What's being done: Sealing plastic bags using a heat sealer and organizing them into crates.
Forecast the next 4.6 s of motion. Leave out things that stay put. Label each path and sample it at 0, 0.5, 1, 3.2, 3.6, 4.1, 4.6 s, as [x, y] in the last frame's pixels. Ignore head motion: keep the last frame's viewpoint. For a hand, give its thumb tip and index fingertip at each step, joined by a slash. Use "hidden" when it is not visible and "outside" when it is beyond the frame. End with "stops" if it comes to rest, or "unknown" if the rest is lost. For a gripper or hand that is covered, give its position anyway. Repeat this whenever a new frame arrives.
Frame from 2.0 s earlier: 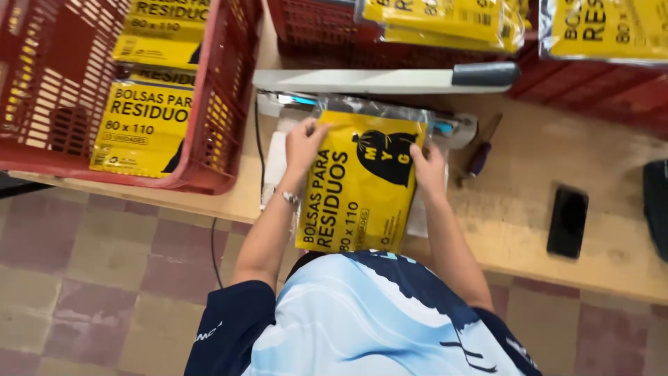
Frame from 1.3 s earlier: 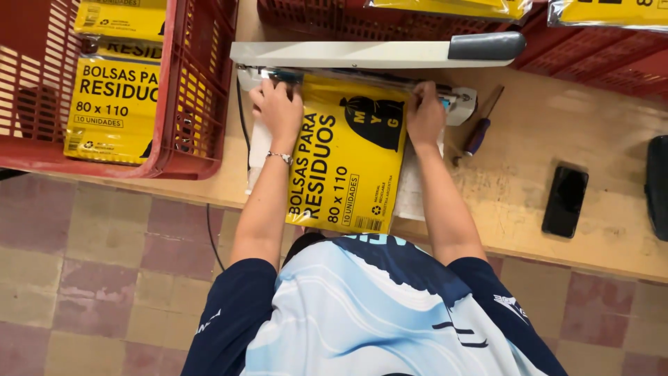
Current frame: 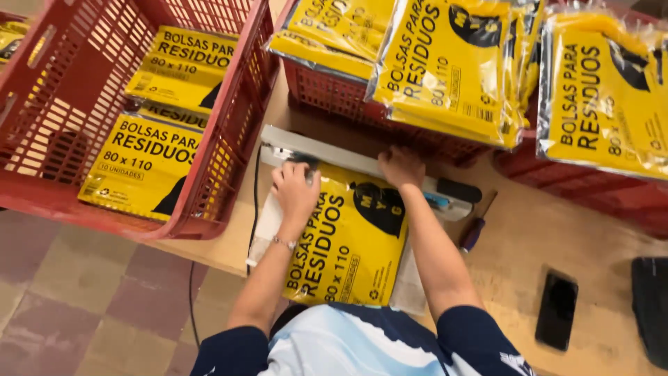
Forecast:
yellow pack of garbage bags: [347, 238] [346, 233] [347, 232] [432, 49] [435, 42] stops
yellow pack of garbage bags: [186, 68] [186, 68] [186, 68] [186, 68] [190, 60] [196, 27] [144, 73]
grey heat sealer lever with dark handle: [371, 167] [369, 165] [371, 164] [385, 148] stops
left hand: [318, 175]/[307, 171] [330, 193]/[305, 174] [331, 191]/[307, 173] [160, 104]/[161, 106] [233, 102]/[234, 98] [155, 12]/[154, 16] [92, 27]/[133, 52]
right hand: [381, 152]/[390, 155] [383, 151]/[390, 158] [383, 152]/[390, 161] [437, 84]/[447, 82] [402, 108]/[399, 100] [345, 192]/[338, 190] [208, 227]/[249, 147]

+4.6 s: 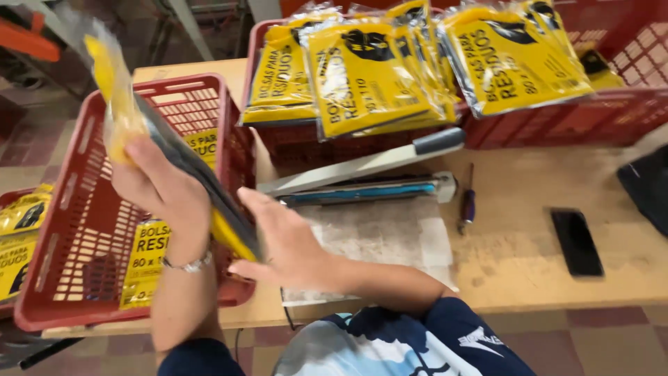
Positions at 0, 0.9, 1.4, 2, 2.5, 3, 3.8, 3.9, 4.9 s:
yellow pack of garbage bags: [169, 157] [361, 261] [357, 257] [356, 253] [357, 247] [360, 244] [357, 250] [355, 248] [352, 246]
left hand: [131, 143]/[155, 152] [313, 236]/[310, 230] [308, 201]/[305, 203] [304, 210]/[301, 213] [304, 204]/[301, 209] [303, 201]/[302, 208] [304, 201]/[300, 207] [311, 205]/[302, 210] [321, 211]/[306, 213]
right hand: [238, 262]/[248, 192] [394, 234]/[393, 225] [399, 189]/[401, 184] [394, 191]/[397, 188] [396, 183]/[399, 181] [393, 176]/[393, 176] [359, 165]/[366, 169] stops

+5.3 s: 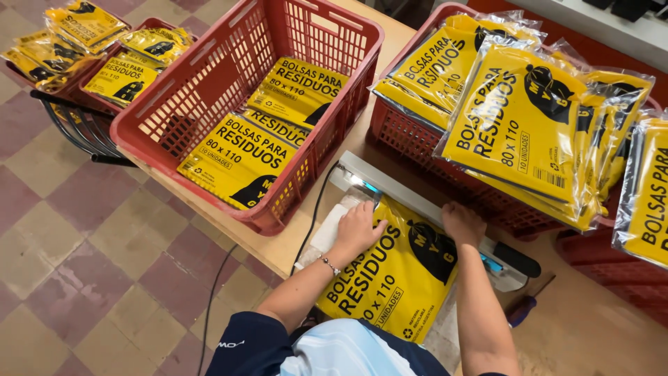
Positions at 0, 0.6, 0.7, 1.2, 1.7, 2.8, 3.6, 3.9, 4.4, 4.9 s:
yellow pack of garbage bags: [390, 272] [396, 271] [394, 278] [395, 320] [403, 340] [465, 107] [463, 90] stops
yellow pack of garbage bags: [240, 160] [240, 160] [240, 160] [240, 160] [240, 160] [240, 160] [243, 161] [258, 138] [286, 100] [416, 298]
grey heat sealer lever with dark handle: [436, 213] [455, 201] stops
left hand: [389, 223]/[372, 213] [386, 230]/[375, 224] [391, 241]/[381, 233] [388, 285]/[380, 280] [385, 323]/[388, 318] [247, 253]/[248, 256] [279, 148]/[285, 145] [266, 116]/[272, 112] [261, 109]/[267, 95] [386, 272]/[381, 258]
right hand: [450, 204]/[451, 211] [445, 197]/[449, 192] [435, 204]/[434, 195] [404, 278]/[422, 300] [480, 323]/[486, 349] [515, 115]/[540, 95] [406, 257]/[402, 257] [384, 273]/[379, 273] [369, 252]/[377, 234] [445, 303]/[466, 291]

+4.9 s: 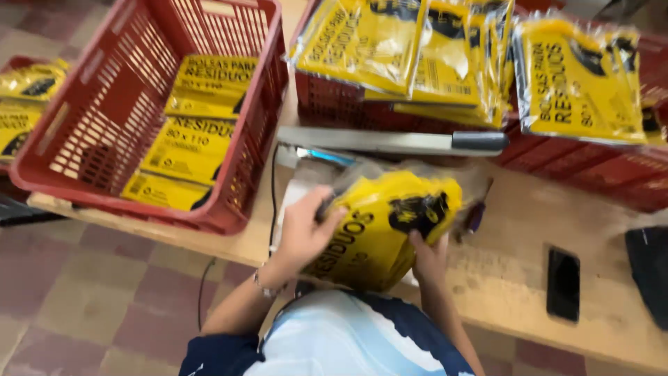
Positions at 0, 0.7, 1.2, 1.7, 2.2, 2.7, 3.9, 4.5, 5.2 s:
yellow pack of garbage bags: [381, 228] [360, 232] [360, 222] [360, 222] [363, 222] [362, 227] [362, 222] [359, 225] [361, 218]
grey heat sealer lever with dark handle: [391, 141] [391, 141] [391, 141] [391, 141] [391, 141] [391, 141] [388, 143] [368, 161] [359, 159]
left hand: [346, 210]/[338, 201] [319, 172]/[315, 173] [384, 204]/[383, 188] [409, 245]/[412, 216] [411, 246]/[414, 219] [323, 173]/[315, 167] [323, 156]/[319, 162] [325, 160]/[315, 162] [336, 194]/[316, 177]
right hand: [410, 229]/[424, 213] [414, 181]/[417, 180] [412, 182]/[414, 178] [429, 161]/[429, 162] [417, 172]/[417, 167] [419, 183]/[426, 182] [392, 128]/[394, 133] [385, 149]/[389, 157] [386, 146]/[387, 163]

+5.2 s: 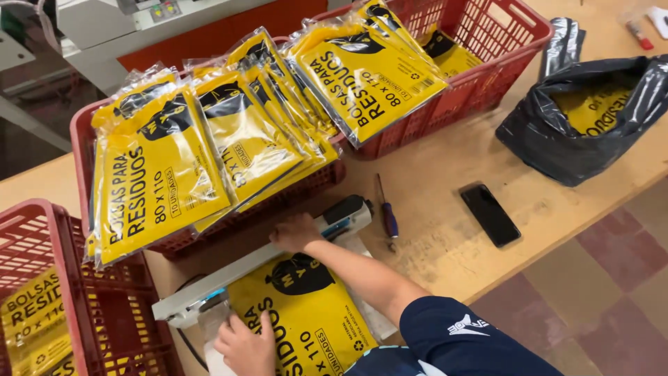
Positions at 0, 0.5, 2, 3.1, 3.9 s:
yellow pack of garbage bags: [303, 315] [304, 317] [314, 320] [239, 167] [227, 141]
left hand: [265, 314]/[233, 315] [277, 308]/[243, 304] [273, 311]/[263, 309] outside [123, 314]/[116, 295]
right hand: [273, 233]/[287, 243] [271, 232]/[285, 241] [335, 290]/[343, 258] [253, 131]/[250, 116] [337, 355]/[328, 347]

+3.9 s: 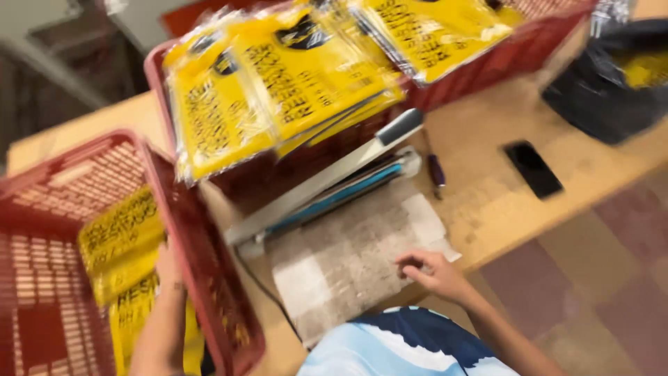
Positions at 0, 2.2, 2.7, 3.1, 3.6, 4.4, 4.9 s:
yellow pack of garbage bags: [125, 238] [364, 245] [363, 251] [362, 253] [356, 250] [351, 245] [352, 251]
grey heat sealer lever with dark handle: [329, 178] [329, 178] [329, 178] [329, 178] [329, 178] [329, 178] [315, 187]
left hand: [185, 246]/[177, 230] [289, 239]/[290, 245] [288, 224]/[292, 234] [289, 229]/[286, 230] [285, 233]/[281, 236] [277, 225]/[276, 234] [275, 229]/[270, 233]
right hand: [403, 269]/[393, 264] [382, 204]/[375, 204] [369, 172]/[367, 164] [373, 183]/[372, 180] [367, 174]/[370, 164] [363, 167]/[363, 167] [308, 174]/[323, 177]

